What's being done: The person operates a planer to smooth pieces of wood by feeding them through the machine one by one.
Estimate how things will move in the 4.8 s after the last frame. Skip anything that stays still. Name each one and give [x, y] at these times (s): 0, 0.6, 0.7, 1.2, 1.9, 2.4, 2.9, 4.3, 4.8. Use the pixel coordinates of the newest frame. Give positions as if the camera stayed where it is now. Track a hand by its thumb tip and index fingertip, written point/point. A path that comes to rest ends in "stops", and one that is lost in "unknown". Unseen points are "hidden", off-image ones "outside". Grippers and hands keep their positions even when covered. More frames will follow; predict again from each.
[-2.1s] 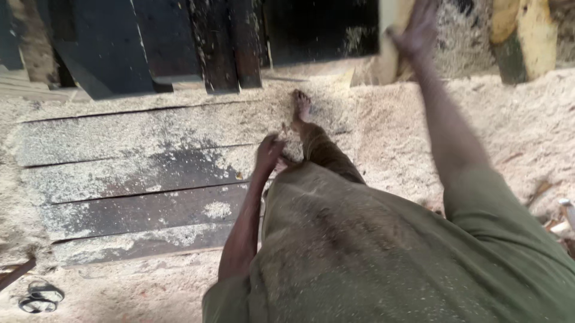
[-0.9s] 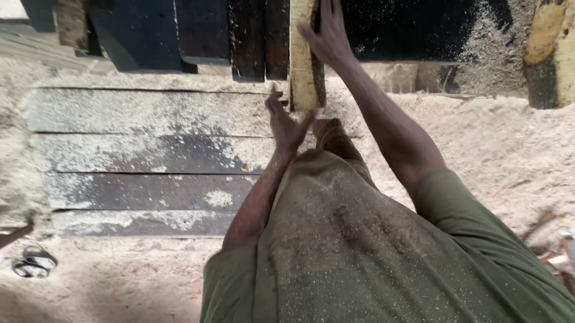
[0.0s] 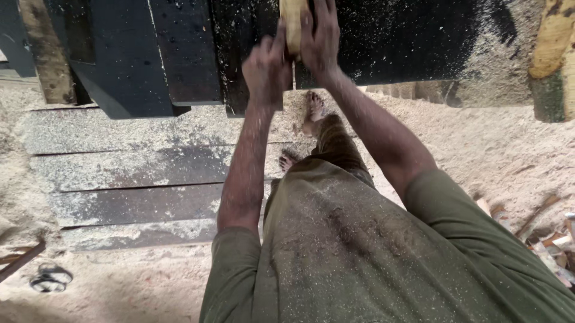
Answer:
pale wooden plank with bark edge: [293, 25] [300, 13] [300, 10] outside hidden hidden [384, 56] [287, 58] [278, 20]
left hand: [292, 43]/[281, 11] [209, 21]/[164, 7] [207, 25]/[166, 12] [207, 36]/[172, 24] [204, 43]/[172, 33] [204, 47]/[172, 38] [291, 86]/[269, 70] [297, 104]/[289, 83] [278, 23]/[281, 30]

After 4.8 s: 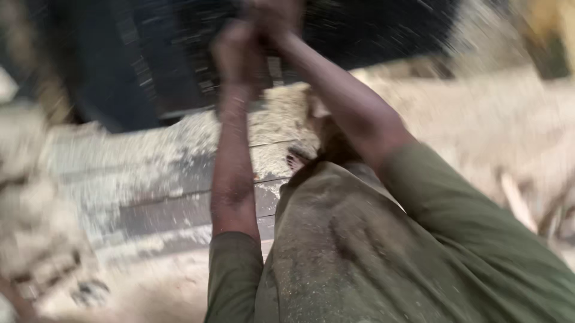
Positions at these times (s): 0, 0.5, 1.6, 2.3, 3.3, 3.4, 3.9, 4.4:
pale wooden plank with bark edge: [260, 20] outside hidden hidden hidden hidden hidden hidden
yellow knotty wooden slab: [548, 38] outside [389, 103] [342, 190] [307, 181] [305, 166] [295, 100] [295, 102]
short pale wood offcut: hidden hidden hidden [367, 160] [522, 250] [549, 265] hidden hidden
left hand: [256, 23]/[260, 29] [285, 152]/[269, 140] [319, 148]/[310, 138] [344, 167]/[337, 157] [310, 193]/[306, 181] [310, 191]/[305, 179] [301, 138]/[299, 133] [326, 156]/[290, 128]

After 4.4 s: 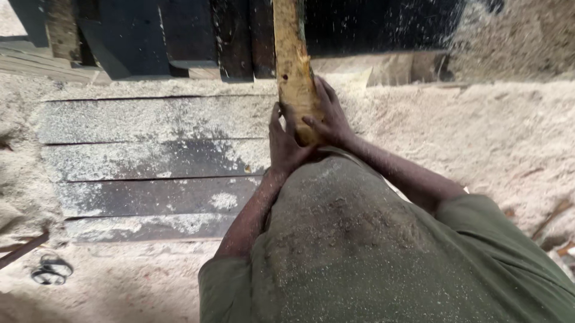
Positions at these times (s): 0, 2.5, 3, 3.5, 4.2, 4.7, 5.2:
yellow knotty wooden slab: [295, 72] hidden [444, 67] [369, 109] [303, 161] [296, 118] [298, 82]
left hand: [318, 140]/[286, 104] [213, 38]/[186, 32] [284, 78]/[251, 60] [369, 143]/[340, 119] [309, 217]/[302, 205] [299, 161]/[292, 152] [297, 119]/[278, 108]

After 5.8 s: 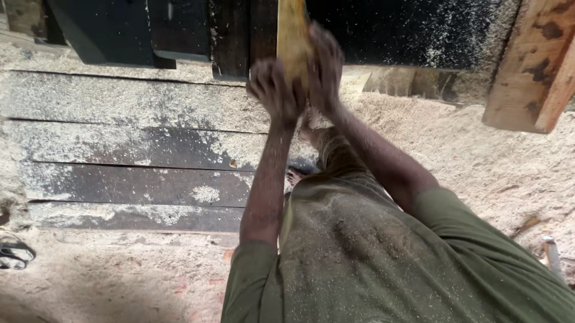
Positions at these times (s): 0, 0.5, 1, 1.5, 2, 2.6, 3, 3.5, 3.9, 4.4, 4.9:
yellow knotty wooden slab: [293, 47] outside hidden hidden hidden hidden hidden hidden hidden hidden hidden
reddish-orange wooden slab with bark: [534, 65] [534, 65] [509, 82] [363, 81] [356, 117] [349, 101] [341, 102] [327, 87] [329, 95] [337, 106] [354, 115]
small orange bark scrap: hidden hidden hidden hidden hidden outside outside outside [227, 97] [194, 186] [194, 186]
left hand: [298, 69]/[275, 54] [265, 126]/[253, 119] [285, 143]/[274, 137] [312, 101]/[298, 84] [348, 149]/[339, 124] [324, 118]/[349, 122] [342, 4]/outside [322, 47]/[326, 18] [301, 95]/[292, 102] [318, 140]/[336, 149] [344, 166]/[327, 136]

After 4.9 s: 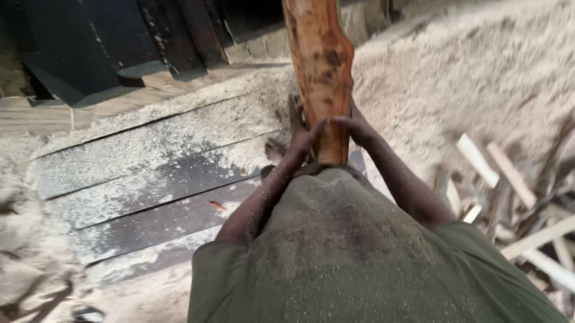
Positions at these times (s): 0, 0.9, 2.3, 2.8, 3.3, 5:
reddish-orange wooden slab with bark: [322, 74] [314, 138] [289, 89] [274, 38] [276, 52] hidden
left hand: [327, 122]/[305, 103] [312, 179]/[293, 158] [293, 139]/[276, 121] [274, 83]/[259, 76] [283, 98]/[258, 84] [154, 27]/[127, 29]
right hand: [337, 114]/[340, 86] [322, 152]/[319, 138] [301, 108]/[301, 95] [282, 48]/[293, 31] [287, 52]/[296, 30] unknown

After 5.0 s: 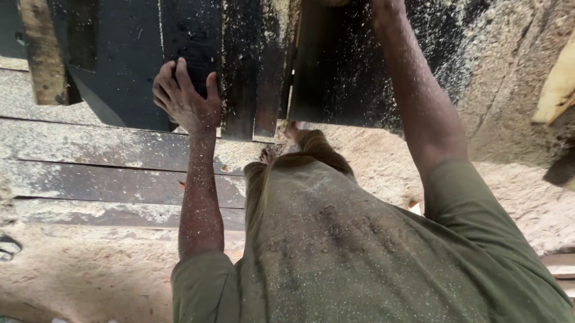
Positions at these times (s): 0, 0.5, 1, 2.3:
left hand: [213, 71]/[184, 60] outside outside outside

